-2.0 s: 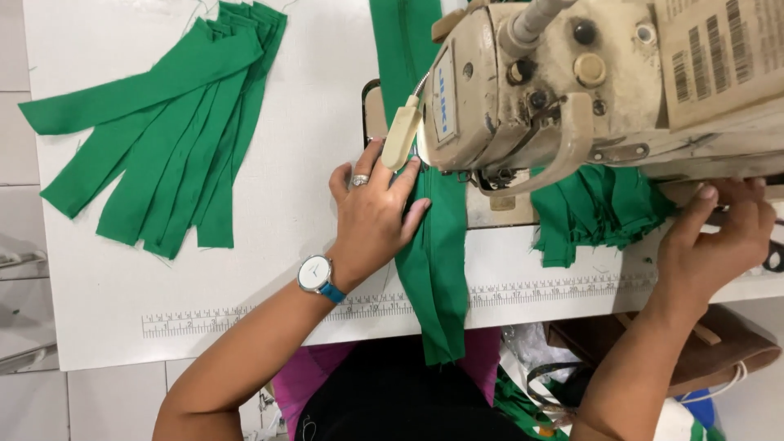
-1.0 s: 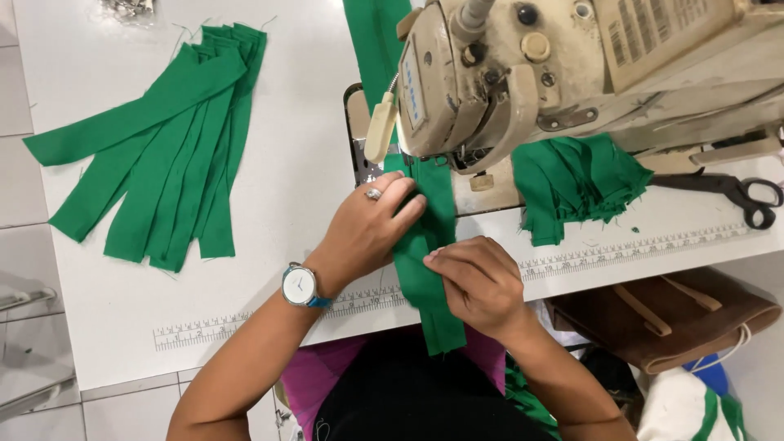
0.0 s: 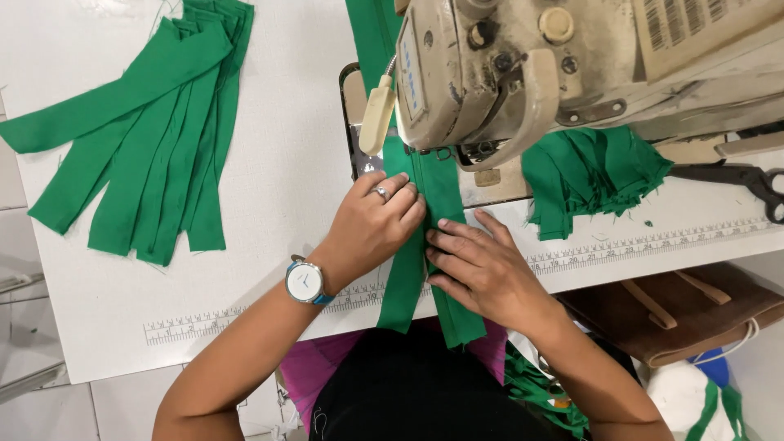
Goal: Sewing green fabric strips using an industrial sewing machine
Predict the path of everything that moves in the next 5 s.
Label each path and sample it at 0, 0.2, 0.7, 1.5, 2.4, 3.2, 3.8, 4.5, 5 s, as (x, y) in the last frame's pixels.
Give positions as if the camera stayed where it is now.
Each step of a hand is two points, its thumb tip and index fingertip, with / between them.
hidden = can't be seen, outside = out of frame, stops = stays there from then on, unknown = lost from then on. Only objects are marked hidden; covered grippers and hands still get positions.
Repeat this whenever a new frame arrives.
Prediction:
green zipper with fabric strips: (429, 220) (427, 216) (425, 200) (426, 185) (434, 177) (420, 159) (416, 158) (417, 161) (409, 141)
left hand: (425, 205)/(422, 199) (422, 194)/(420, 189) (419, 172)/(416, 170) (419, 181)/(417, 178) (427, 207)/(425, 202) (422, 188)/(417, 191) (423, 204)/(421, 198) (429, 210)/(424, 203) (420, 178)/(418, 177)
right hand: (425, 276)/(428, 260) (427, 268)/(428, 251) (428, 247)/(425, 230) (430, 245)/(431, 236) (431, 278)/(442, 266) (423, 255)/(439, 245) (431, 237)/(441, 238) (428, 259)/(433, 254) (422, 237)/(425, 227)

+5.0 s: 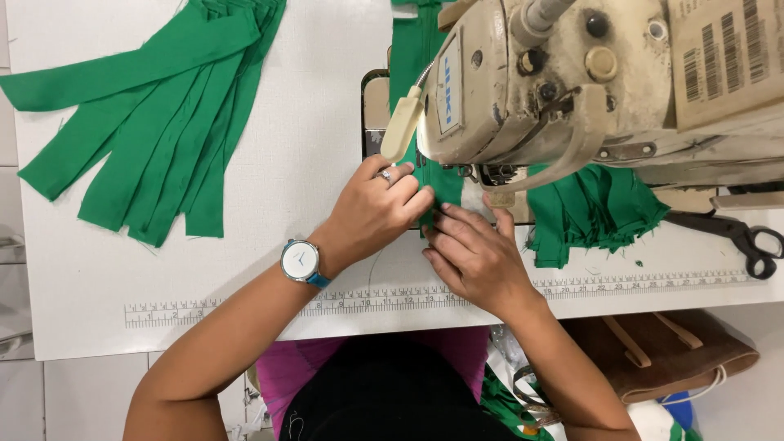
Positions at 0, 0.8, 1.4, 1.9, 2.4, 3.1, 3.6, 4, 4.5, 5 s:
green zipper with fabric strips: (423, 153) (416, 147) (413, 104) (412, 84) (411, 84) (414, 79) (416, 65) (418, 50) stops
left hand: (429, 191)/(427, 190) (433, 218)/(425, 220) (430, 218)/(416, 213) (423, 209)/(411, 204) (419, 205)/(412, 200) (408, 207)/(408, 200) (400, 191)/(402, 183) (403, 180)/(401, 162) outside (188, 278)/(193, 280)
right hand: (425, 249)/(428, 240) (428, 251)/(430, 239) (429, 243)/(427, 231) (430, 225)/(423, 206) (438, 222)/(424, 203) (436, 221)/(421, 203) (438, 203)/(423, 182) (448, 197)/(443, 175) (462, 194)/(460, 182) (435, 180)/(456, 184)

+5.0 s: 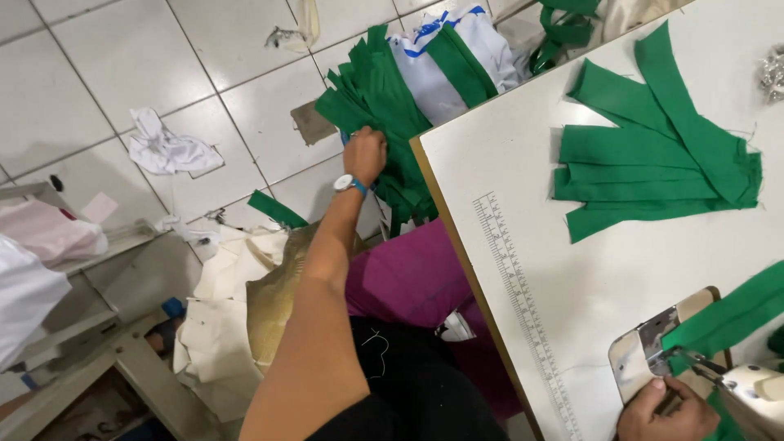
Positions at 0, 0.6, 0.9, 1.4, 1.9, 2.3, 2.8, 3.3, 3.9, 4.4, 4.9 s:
green zipper with one fabric strip: hidden (352, 120) (336, 92) (534, 373) (556, 353) (547, 372) (548, 376) (547, 372) (551, 373) (600, 405) (617, 410)
left hand: (379, 139)/(377, 143) (370, 128)/(364, 126) (373, 101)/(358, 115) outside/(626, 429) (604, 389)/(617, 396) (615, 402)/(623, 398) (608, 399)/(634, 398) (598, 391)/(625, 390) (624, 411)/(652, 409) outside outside
right hand: (667, 372)/(659, 383) (669, 379)/(667, 382) (680, 390)/(671, 391) outside (645, 417)/(659, 399) (694, 403)/(717, 398) (672, 393)/(670, 392) (663, 387)/(670, 370) outside outside outside

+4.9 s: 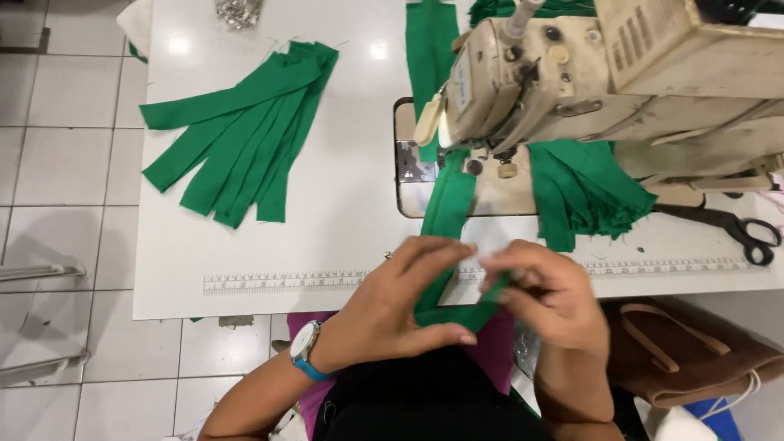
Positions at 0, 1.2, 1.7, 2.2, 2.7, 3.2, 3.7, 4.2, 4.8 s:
green zipper with one fabric strip: (443, 227) (443, 227) (443, 227) (443, 227) (443, 227) (443, 227) (443, 227) (465, 238) (464, 241)
green fabric strip: (459, 315) (396, 275) (404, 248) (432, 244) (440, 235) (439, 236) (438, 242) (435, 233) (434, 229)
left hand: (470, 339)/(468, 252) (370, 261)/(382, 252) (384, 218)/(391, 214) (435, 205)/(437, 198) (445, 195)/(453, 174) (447, 185)/(448, 176) (449, 212)/(442, 192) (448, 209)/(444, 182) (450, 212)/(448, 182)
right hand: (500, 287)/(490, 263) (415, 275)/(416, 257) (411, 246)/(405, 247) (440, 255)/(446, 230) (442, 247)/(441, 241) (442, 247)/(440, 236) (469, 213)/(467, 196) (458, 216)/(453, 178) (456, 220)/(457, 180)

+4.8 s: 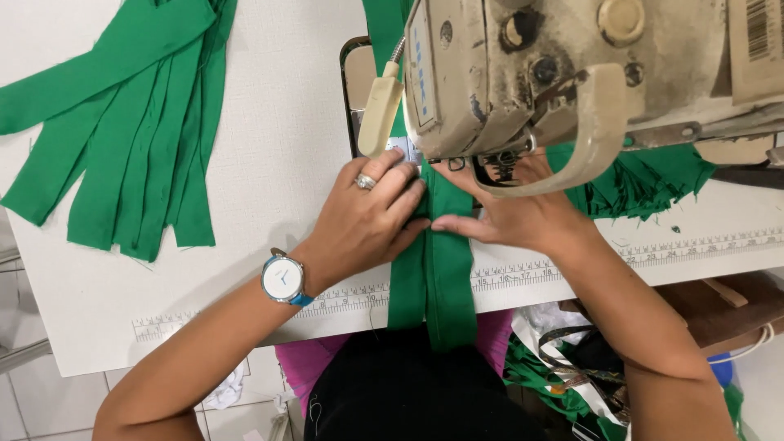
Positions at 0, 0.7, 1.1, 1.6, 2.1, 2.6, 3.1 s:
green zipper with one fabric strip: (450, 247) (447, 239) (447, 237) (448, 239) (452, 237) (446, 237) (443, 231)
left hand: (429, 220)/(424, 181) (418, 182)/(415, 148) (422, 178)/(414, 145) (420, 177)/(408, 148) (421, 177)/(410, 146) (420, 180)/(409, 145) (424, 176)/(413, 138)
right hand: (438, 227)/(438, 168) (433, 193)/(473, 125) (413, 184)/(455, 117) (411, 182)/(439, 108) (413, 177)/(445, 111) (429, 186)/(456, 125) (765, 153)/(759, 144)

